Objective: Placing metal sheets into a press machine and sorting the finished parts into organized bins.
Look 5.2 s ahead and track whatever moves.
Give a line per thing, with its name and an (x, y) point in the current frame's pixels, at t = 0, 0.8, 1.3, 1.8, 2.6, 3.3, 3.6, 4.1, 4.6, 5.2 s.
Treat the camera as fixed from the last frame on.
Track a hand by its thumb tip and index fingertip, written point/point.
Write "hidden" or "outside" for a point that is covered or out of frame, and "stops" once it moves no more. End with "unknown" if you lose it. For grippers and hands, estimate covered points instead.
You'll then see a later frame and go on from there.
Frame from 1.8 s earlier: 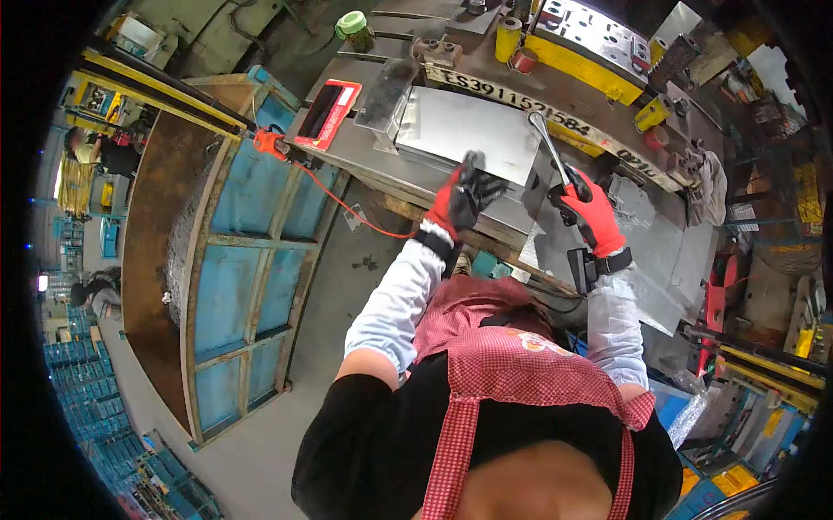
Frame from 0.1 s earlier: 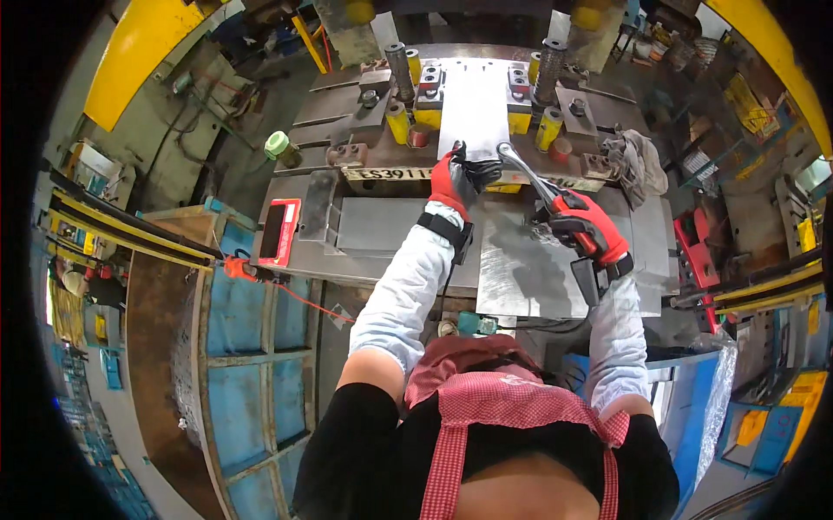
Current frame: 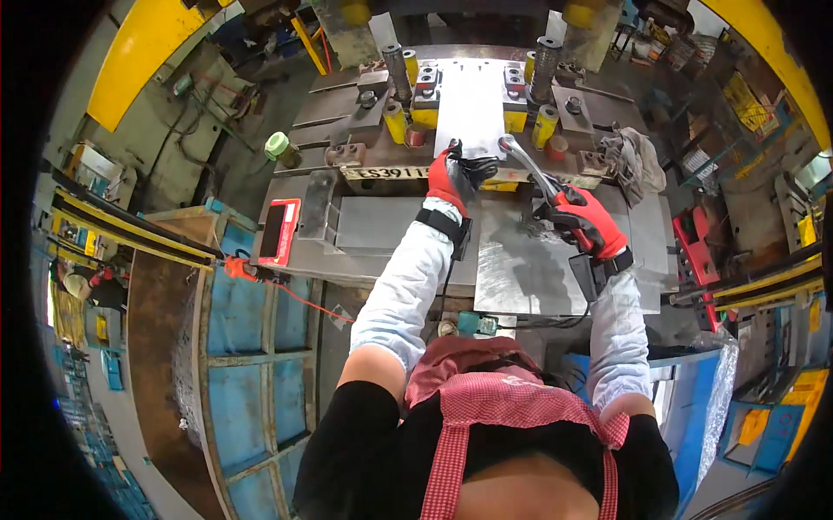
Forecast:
rectangular metal sheet: (470, 110) (463, 110) (461, 108) (462, 108) (464, 108) (467, 119) (464, 122) (467, 91) stops
red-handled metal pickup tool: (547, 187) (603, 259) (603, 258) (604, 259) (605, 257) (520, 113) (588, 250) (600, 262) (610, 272) (607, 271)
left hand: (455, 141)/(474, 144) (449, 139)/(463, 138) (446, 137)/(461, 135) (450, 139)/(461, 136) (447, 140)/(466, 142) (448, 147)/(476, 155) (446, 147)/(477, 162) (448, 115)/(468, 114) (407, 265)/(394, 253) (410, 286)/(403, 264)
right hand: (559, 221)/(551, 202) (592, 268)/(593, 255) (592, 265)/(590, 265) (590, 267)/(591, 258) (594, 269)/(600, 253) (516, 129)/(509, 116) (584, 271)/(589, 244) (591, 283)/(596, 263) (599, 281)/(596, 283) (597, 277)/(596, 280)

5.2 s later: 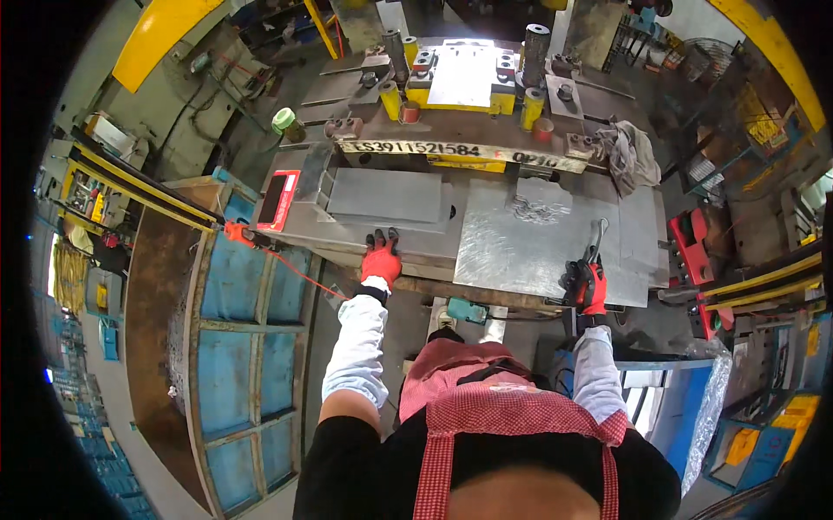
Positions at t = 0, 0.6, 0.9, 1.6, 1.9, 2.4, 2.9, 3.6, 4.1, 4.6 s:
rectangular metal sheet: (463, 73) (463, 73) (463, 73) (463, 73) (463, 73) (471, 80) (405, 107) (454, 222) (470, 88) (467, 91)
red-handled metal pickup tool: (595, 257) (596, 257) (598, 256) (597, 256) (532, 134) (548, 129) (565, 233) (507, 231) (500, 96) (574, 204)
left hand: (399, 258)/(394, 236) (397, 255)/(394, 233) (398, 254)/(396, 232) (405, 260)/(395, 235) (431, 202)/(427, 194) (454, 108)/(470, 105) (405, 137)/(405, 129) (379, 144)/(400, 142) (430, 123)/(458, 126) (431, 125)/(459, 124)
right hand: (584, 263)/(584, 265) (582, 262)/(585, 265) (585, 262)/(584, 264) (586, 262)/(585, 255) (532, 154)/(532, 150) (537, 153)/(536, 136) (570, 253)/(571, 236) (512, 253)/(506, 218) (493, 109)/(491, 110) (562, 217)/(573, 198)

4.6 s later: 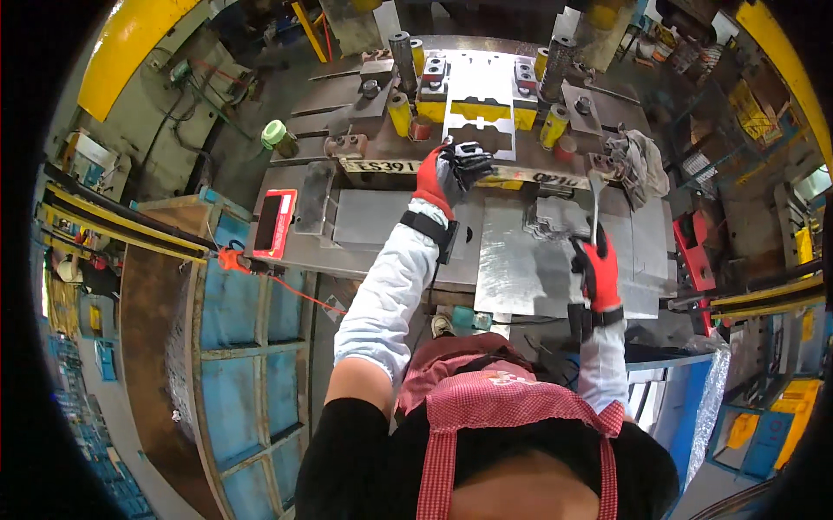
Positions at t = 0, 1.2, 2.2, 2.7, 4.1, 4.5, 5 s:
rectangular metal sheet: (480, 103) (470, 97) (467, 96) (481, 96) (377, 270) (264, 364) hidden
red-handled metal pickup tool: (595, 227) (618, 280) (615, 280) (625, 232) hidden (605, 261) (596, 250)
left hand: (447, 144)/(477, 143) (436, 136)/(464, 139) (437, 134)/(463, 136) (452, 134)/(478, 140) (360, 353)/(361, 345) (283, 424)/(286, 410) (341, 301)/(346, 289)
right hand: (585, 242)/(593, 220) (609, 282)/(606, 283) (607, 283)/(606, 279) (609, 248)/(616, 227) (597, 272)/(592, 256) (600, 252)/(596, 243) (595, 263)/(595, 250)

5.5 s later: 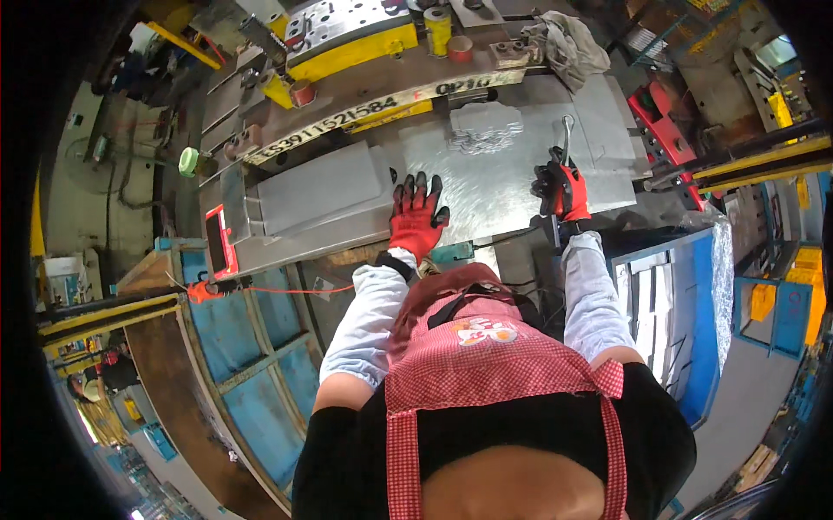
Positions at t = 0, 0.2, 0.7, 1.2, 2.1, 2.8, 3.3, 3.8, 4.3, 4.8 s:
red-handled metal pickup tool: (566, 160) (563, 164) (572, 160) (573, 160) (566, 161) (581, 146) (559, 126) (578, 149) stops
stack of stamped metal parts: (485, 127) (485, 127) (485, 127) (485, 127) (485, 127) (485, 127) (485, 127) (487, 128) (481, 136) (473, 161)
left hand: (445, 211)/(439, 180) (438, 210)/(431, 187) (420, 173)/(412, 148) (445, 170)/(433, 147) (453, 173)/(438, 147) (453, 174)/(438, 147) (454, 173)/(432, 146) (456, 121)/(446, 119) (456, 124)/(448, 121) (449, 155)/(438, 144)
right hand: (555, 165)/(554, 152) (549, 172)/(547, 163) (546, 162)/(548, 154) (554, 169)/(556, 158) (555, 164)/(557, 152) (577, 156)/(584, 150) (548, 121)/(553, 106) (499, 108)/(500, 101) (498, 120)/(493, 105) (483, 135)/(490, 139)

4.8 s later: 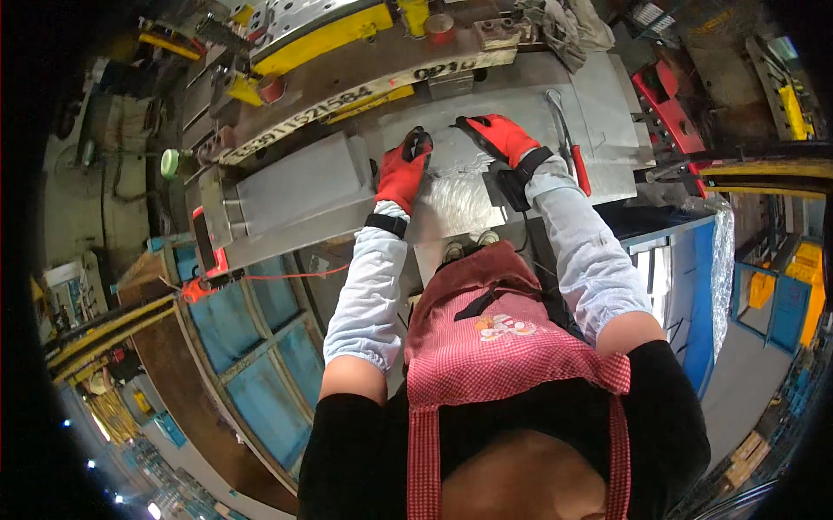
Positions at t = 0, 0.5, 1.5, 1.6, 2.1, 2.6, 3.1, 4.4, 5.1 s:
stack of stamped metal parts: (454, 151) (416, 218) (415, 229) (413, 230) (397, 247) (391, 244) (378, 268) (581, 370) (642, 430)
left hand: (426, 146)/(416, 133) (387, 219)/(367, 216) (382, 237)/(392, 222) (382, 238)/(392, 222) (361, 250)/(377, 236) (361, 244)/(382, 228) (341, 276)/(352, 260) (571, 356)/(571, 345) (644, 424)/(651, 422)
right hand: (464, 123)/(473, 124) (425, 185)/(430, 179) (455, 224)/(442, 204) (451, 227)/(439, 207) (453, 261)/(438, 226) (408, 240)/(415, 226) (401, 288)/(419, 243) (594, 398)/(590, 376) (637, 440)/(635, 433)

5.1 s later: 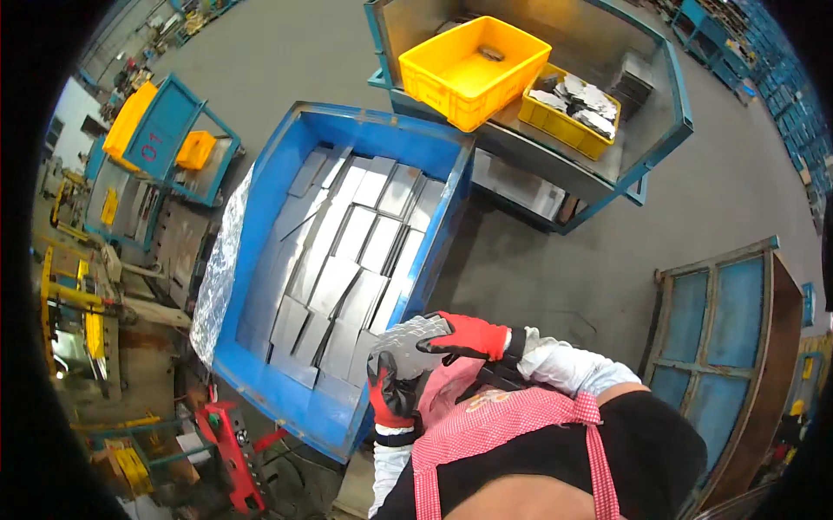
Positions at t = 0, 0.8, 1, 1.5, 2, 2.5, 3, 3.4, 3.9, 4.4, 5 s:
stack of stamped metal parts: (411, 346) (549, 275) (548, 227) (500, 141) (504, 74) (493, 47) stops
left hand: (405, 370)/(391, 353) (540, 295)/(536, 269) (541, 248)/(537, 217) (489, 144)/(489, 133) (486, 73)/(486, 72) (480, 43)/(487, 47) stops
right hand: (428, 347)/(421, 326) (561, 311)/(562, 280) (562, 252)/(559, 232) (514, 147)/(507, 146) (517, 71)/(507, 73) (505, 43)/(499, 48) (501, 44)/(494, 47) (503, 50)/(498, 55) (503, 51)/(497, 54) (495, 60)/(495, 61) (502, 63)/(503, 59)

